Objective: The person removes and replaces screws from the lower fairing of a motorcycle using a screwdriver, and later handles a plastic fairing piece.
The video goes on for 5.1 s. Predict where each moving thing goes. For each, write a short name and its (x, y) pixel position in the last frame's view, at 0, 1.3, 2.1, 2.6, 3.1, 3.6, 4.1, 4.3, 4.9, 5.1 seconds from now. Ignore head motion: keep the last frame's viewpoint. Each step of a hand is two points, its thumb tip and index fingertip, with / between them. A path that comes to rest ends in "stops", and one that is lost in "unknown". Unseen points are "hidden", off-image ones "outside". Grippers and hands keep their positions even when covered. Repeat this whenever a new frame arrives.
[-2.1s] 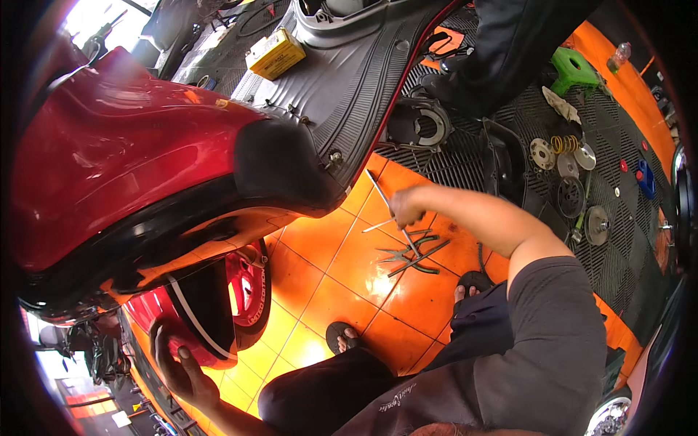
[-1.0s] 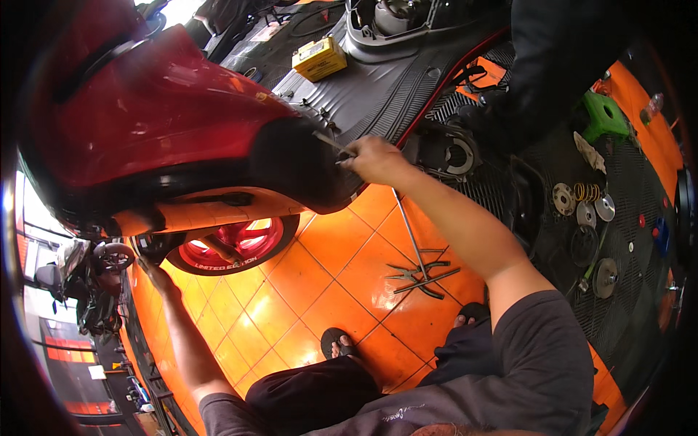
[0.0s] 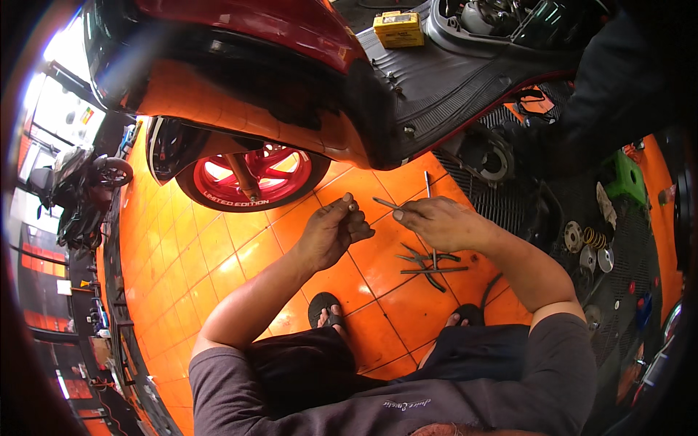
blue-handled screwdriver: (412, 213) (313, 240) hidden hidden (309, 246) stops
left hand: (344, 194)/(352, 210) (346, 185)/(351, 190) (361, 213)/(360, 204) (353, 162)/(369, 160) (360, 156)/(369, 153) (358, 157)/(367, 152) (360, 157)/(369, 155) (362, 163)/(370, 157) (359, 162)/(368, 155) (355, 160)/(372, 153)
right hand: (396, 215)/(411, 224) (331, 211)/(333, 220) (383, 192)/(437, 186) (331, 145)/(397, 107) (334, 137)/(387, 104) (340, 143)/(387, 117) (343, 144)/(383, 114) (346, 148)/(371, 114) (334, 192)/(342, 155) (318, 209)/(303, 189)

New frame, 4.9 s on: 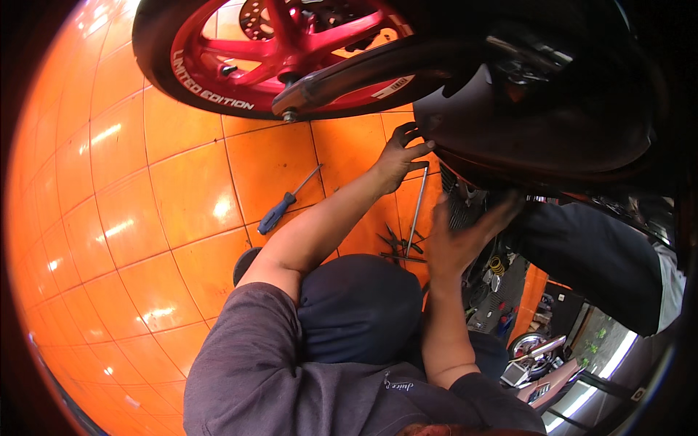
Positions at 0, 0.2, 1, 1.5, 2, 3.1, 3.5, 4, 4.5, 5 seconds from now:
left hand: (431, 143)/(415, 126) (431, 141)/(420, 127) (434, 133)/(430, 126) (433, 131)/(440, 127) (422, 131)/(418, 121) (475, 189)/(481, 150) (486, 175)/(485, 145) (432, 142)/(418, 127) (430, 142)/(409, 121) (419, 145)/(417, 117)
right hand: (445, 192)/(505, 184) (411, 198)/(412, 164) (457, 148)/(457, 137) (464, 142)/(449, 131) (470, 147)/(461, 139) (471, 218)/(488, 190) (504, 167)/(546, 166) (466, 166)/(506, 162) (452, 156)/(503, 168) (445, 150)/(496, 166)

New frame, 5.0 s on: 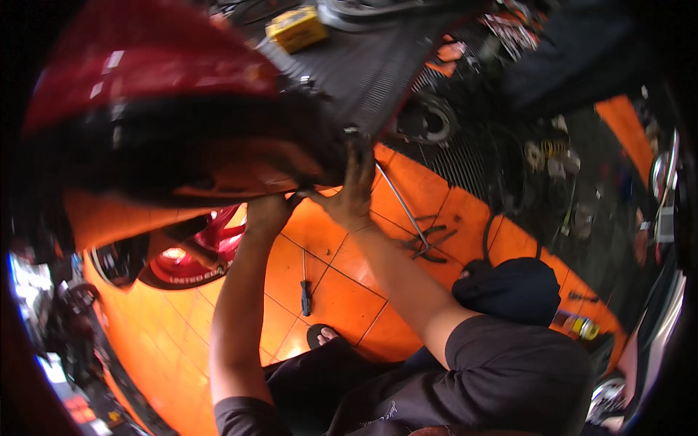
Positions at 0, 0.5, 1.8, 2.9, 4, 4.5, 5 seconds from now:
left hand: (307, 193)/(290, 179) (308, 190)/(299, 178) (316, 183)/(303, 172) (305, 176)/(316, 166) (305, 168)/(316, 163) (313, 175)/(320, 160) (298, 162)/(310, 149)
right hand: (304, 188)/(353, 140) (366, 162)/(346, 156) (368, 181)/(339, 168) (342, 145)/(327, 142) (353, 155)/(342, 153) (379, 147)/(345, 142) (379, 150)/(340, 137)

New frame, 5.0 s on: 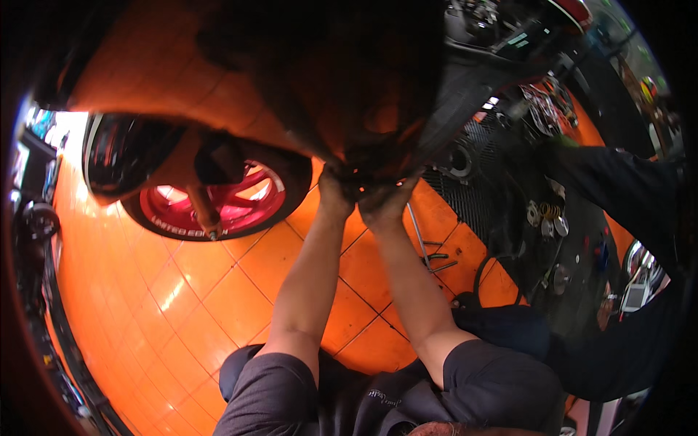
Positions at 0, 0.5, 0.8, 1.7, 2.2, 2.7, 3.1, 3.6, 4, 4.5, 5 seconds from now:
left hand: (336, 156)/(350, 147) (326, 145)/(337, 137) (326, 148)/(339, 142) (360, 159)/(333, 127) (323, 127)/(295, 59) (226, 101)/(250, 41) (237, 100)/(240, 53) (226, 91)/(259, 48) (292, 118)/(253, 36) (222, 79)/outside (185, 101)/(215, 37)
right hand: (426, 170)/(386, 146) (445, 212)/(421, 205) (416, 166)/(398, 138) (398, 131)/(415, 92) (480, 102)/(452, 42) (446, 95)/(446, 40) (427, 111)/(440, 48) (465, 92)/(437, 24) (463, 82)/(456, 19) (432, 106)/(437, 45) (439, 103)/(424, 53)

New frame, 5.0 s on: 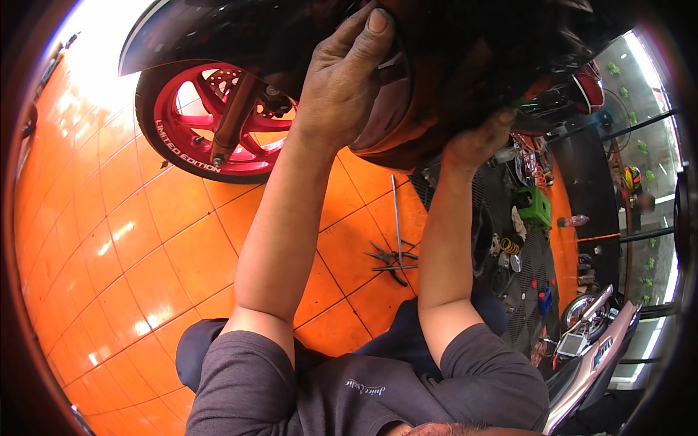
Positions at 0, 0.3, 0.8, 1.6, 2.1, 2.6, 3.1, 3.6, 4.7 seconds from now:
left hand: (374, 11)/outside (384, 7)/(428, 0) (409, 147)/(388, 106) (353, 148)/(365, 143) (351, 144)/(365, 140) (355, 143)/(354, 140) (348, 146)/(367, 142) (345, 133)/(376, 127) (349, 127)/(367, 138)
right hand: (503, 119)/(493, 82) (505, 121)/(491, 82) (503, 120)/(507, 84) (388, 166)/(425, 144) (380, 166)/(429, 151) (386, 166)/(424, 151) (391, 167)/(428, 149) (429, 174)/(418, 165) (415, 170)/(395, 159)

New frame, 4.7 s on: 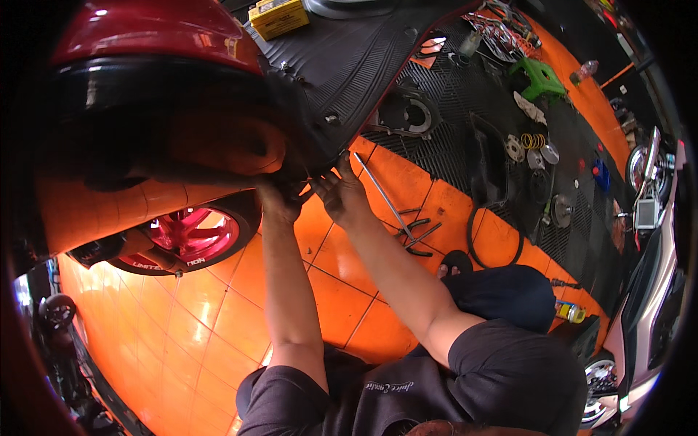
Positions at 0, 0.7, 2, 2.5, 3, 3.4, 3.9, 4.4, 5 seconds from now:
blue-handled screwdriver: (285, 287) (285, 287) (285, 287) (284, 289) (283, 291) (296, 280) (292, 286) (297, 284) (301, 279)
small metal screw: (305, 253) (305, 253) (305, 253) (289, 255) (272, 257) (260, 258) (261, 253) stops
left hand: (261, 157)/(292, 148) (253, 148)/(262, 136) (223, 188)/(227, 173) (319, 250)/(311, 242) (266, 250)/(265, 245) (250, 252)/(258, 248) (253, 251)/(264, 247) stops
right hand: (347, 152)/(328, 149) (376, 126)/(365, 129) (334, 112)/(339, 98) (353, 200)/(360, 194) (291, 300)/(295, 274) (307, 289)/(310, 280) (307, 285)/(306, 288) (310, 284)/(312, 286) (314, 280)/(318, 279)

